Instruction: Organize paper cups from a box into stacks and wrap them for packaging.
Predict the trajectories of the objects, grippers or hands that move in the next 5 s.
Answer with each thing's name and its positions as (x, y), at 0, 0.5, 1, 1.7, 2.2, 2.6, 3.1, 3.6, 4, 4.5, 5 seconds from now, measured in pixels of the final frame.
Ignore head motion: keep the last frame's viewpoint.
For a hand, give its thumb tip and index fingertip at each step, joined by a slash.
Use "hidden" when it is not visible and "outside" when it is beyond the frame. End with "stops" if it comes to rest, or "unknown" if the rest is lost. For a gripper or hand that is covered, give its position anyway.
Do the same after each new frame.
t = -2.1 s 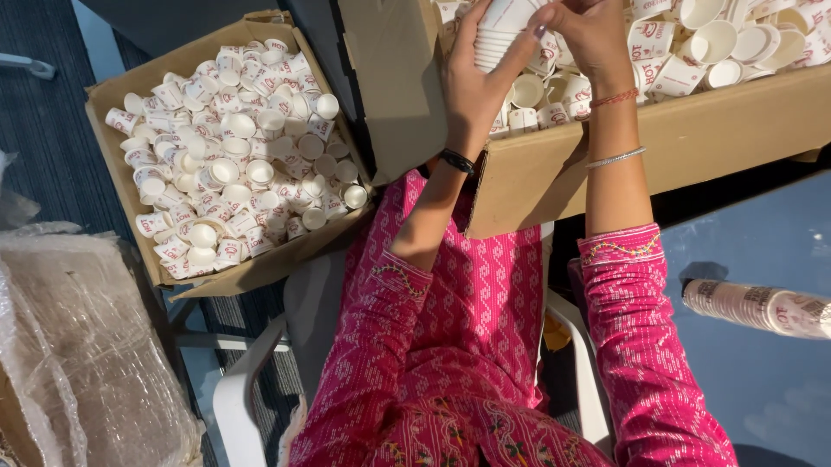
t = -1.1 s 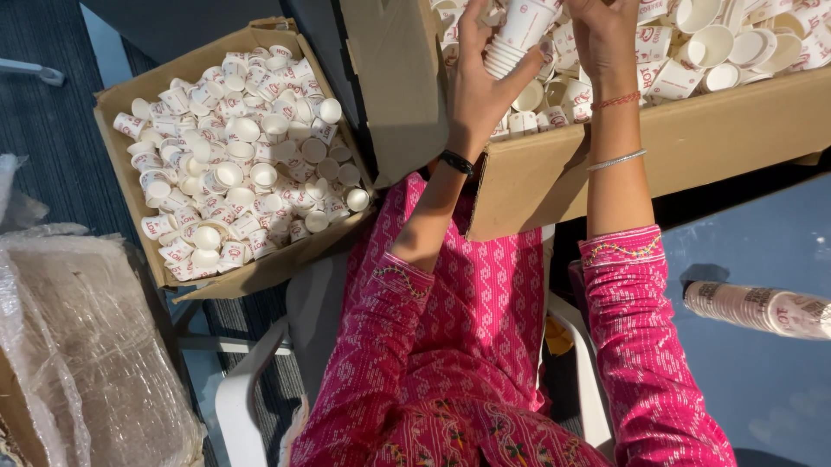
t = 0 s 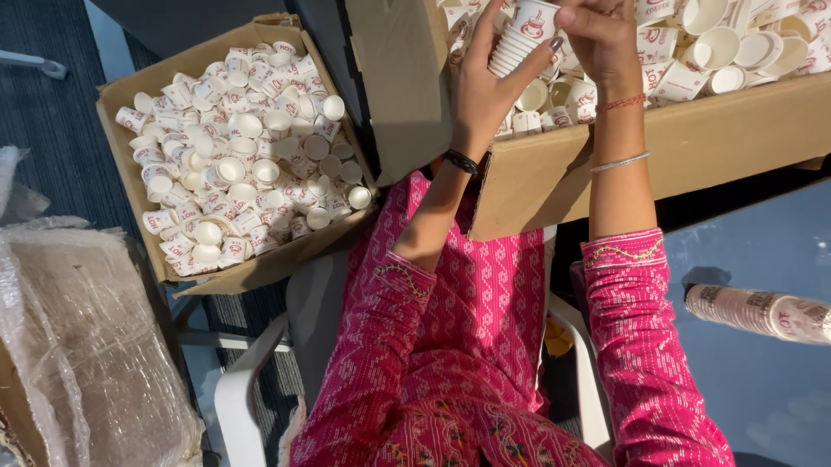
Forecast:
stack of white paper cups: (519, 42) (425, 158) (312, 291) (325, 254) (350, 229) (363, 238) (361, 243) (372, 243) (341, 230) (356, 235) (365, 230)
white paper cup with red print: hidden hidden hidden hidden (373, 152) (368, 231) hidden hidden hidden hidden hidden
white paper cup with red print: hidden hidden hidden hidden (391, 171) (400, 237) (412, 196) hidden hidden hidden hidden
white paper cup with red print: hidden hidden hidden hidden hidden hidden hidden hidden hidden (371, 160) (369, 215)
left hand: (548, 51)/outside (438, 157)/(416, 124) (324, 287)/(308, 266) (348, 261)/(319, 226) (365, 221)/(364, 215) (384, 243)/(362, 209) (373, 240)/(371, 219) (398, 245)/(382, 222) (356, 229)/(332, 192) (361, 228)/(358, 205) (382, 232)/(370, 208)
right hand: (564, 15)/(567, 11) outside/(559, 10) unknown

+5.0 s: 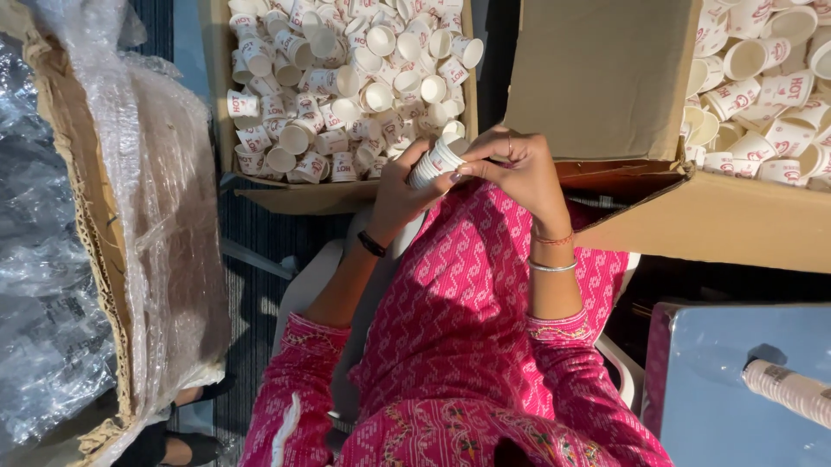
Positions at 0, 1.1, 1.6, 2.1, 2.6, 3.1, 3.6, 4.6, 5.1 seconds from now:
stack of white paper cups: (434, 166) (438, 168) (424, 167) (418, 169) (412, 168) (437, 162) (435, 165) (412, 177) (407, 168)
white paper cup with red print: hidden (488, 122) (429, 146) hidden hidden hidden hidden hidden hidden
white paper cup with red print: hidden hidden hidden hidden (451, 113) (457, 144) (455, 131) hidden hidden
left hand: (453, 175)/(446, 147) (449, 178)/(447, 153) (443, 166)/(438, 141) (424, 149)/(430, 140) (429, 149)/(421, 132) (461, 175)/(446, 137) (450, 167)/(449, 155) (408, 155)/(424, 149) (424, 156)/(421, 157)
right hand: (463, 168)/(464, 155) (511, 123)/(510, 123) (450, 159)/(444, 156) (434, 155)/(438, 147) (463, 120)/(471, 110) (461, 163)/(472, 139) (469, 145)/(471, 138) (432, 140)/(439, 135) (460, 122)/(461, 129)

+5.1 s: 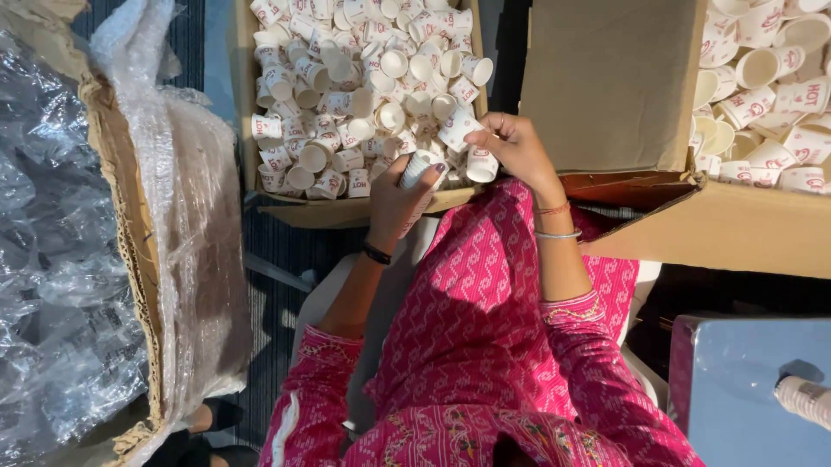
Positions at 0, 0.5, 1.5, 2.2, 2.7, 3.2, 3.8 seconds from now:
stack of white paper cups: (419, 179) (432, 179) (445, 174) (431, 176) (394, 166) (411, 173) (447, 173)
white paper cup with red print: (460, 128) (445, 152) hidden hidden hidden hidden hidden
white paper cup with red print: (482, 163) (489, 189) (462, 150) hidden hidden hidden hidden
white paper cup with red print: hidden hidden hidden hidden hidden (456, 136) (469, 154)
left hand: (436, 167)/(433, 168) (449, 173)/(440, 147) (461, 189)/(451, 139) (446, 178)/(437, 132) (395, 157)/(384, 123) (420, 163)/(395, 129) (459, 192)/(451, 137)
right hand: (470, 134)/(471, 140) (462, 165)/(455, 161) (467, 174)/(470, 142) (455, 156)/(450, 153) (411, 177)/(421, 177) (463, 142)/(464, 139) (477, 174)/(481, 162)

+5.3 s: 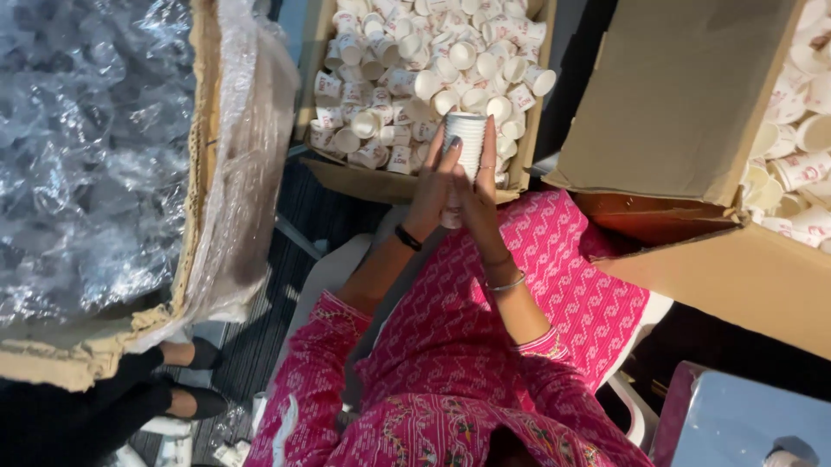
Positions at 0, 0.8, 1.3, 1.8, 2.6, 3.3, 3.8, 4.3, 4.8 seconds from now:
stack of white paper cups: (461, 158) (490, 190) (496, 195) (501, 195) (528, 214) (524, 214) (515, 211) (512, 217) (528, 226)
clear printed plastic sleeve: hidden hidden hidden hidden (425, 109) (439, 122) (438, 135) (490, 166) (494, 188)
right hand: (456, 166)/(491, 117) (509, 174)/(487, 155) (514, 177)/(486, 157) (517, 177)/(492, 157) (549, 206)/(524, 156) (553, 207)/(517, 187) (543, 201)/(506, 182) (539, 209)/(503, 193) (555, 220)/(522, 197)

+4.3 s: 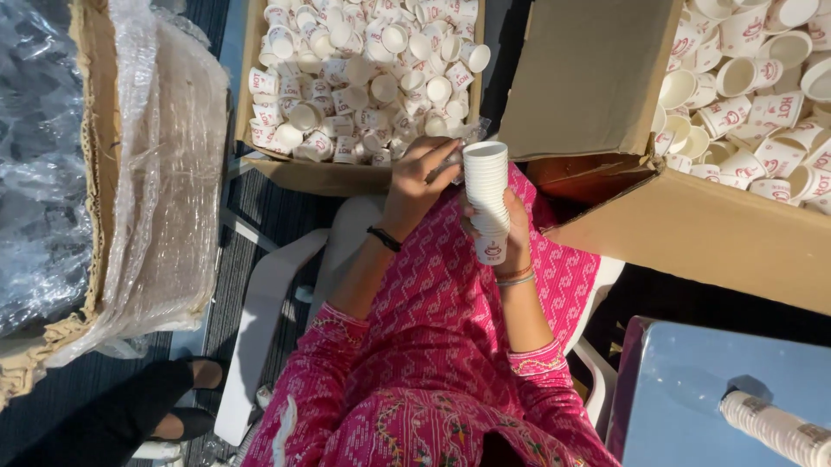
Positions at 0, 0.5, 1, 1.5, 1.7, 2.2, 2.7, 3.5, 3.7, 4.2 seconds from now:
stack of white paper cups: (487, 200) (505, 207) (535, 193) (547, 160) (549, 159) (515, 177) (488, 180) (469, 189) (471, 181) (478, 165)
clear printed plastic sleeve: (457, 150) (464, 172) (471, 162) (478, 187) (471, 183) (435, 173) (411, 164) (431, 162) (449, 153) (472, 145)
left hand: (458, 167)/(454, 147) (455, 153)/(453, 146) (457, 157)/(454, 155) (480, 186)/(479, 184) (476, 178)/(478, 175) (464, 167)/(468, 168) (444, 167)/(450, 171) (442, 174)/(448, 169) (462, 183)/(468, 180) (510, 237)/(511, 233)
right hand: (513, 188)/(475, 176) (531, 198)/(496, 178) (563, 178)/(531, 151) (551, 154)/(577, 133) (548, 159)/(590, 139) (496, 181)/(536, 158) (483, 191)/(497, 163) (489, 197)/(483, 166) (484, 200)/(489, 171) (504, 200)/(509, 198)

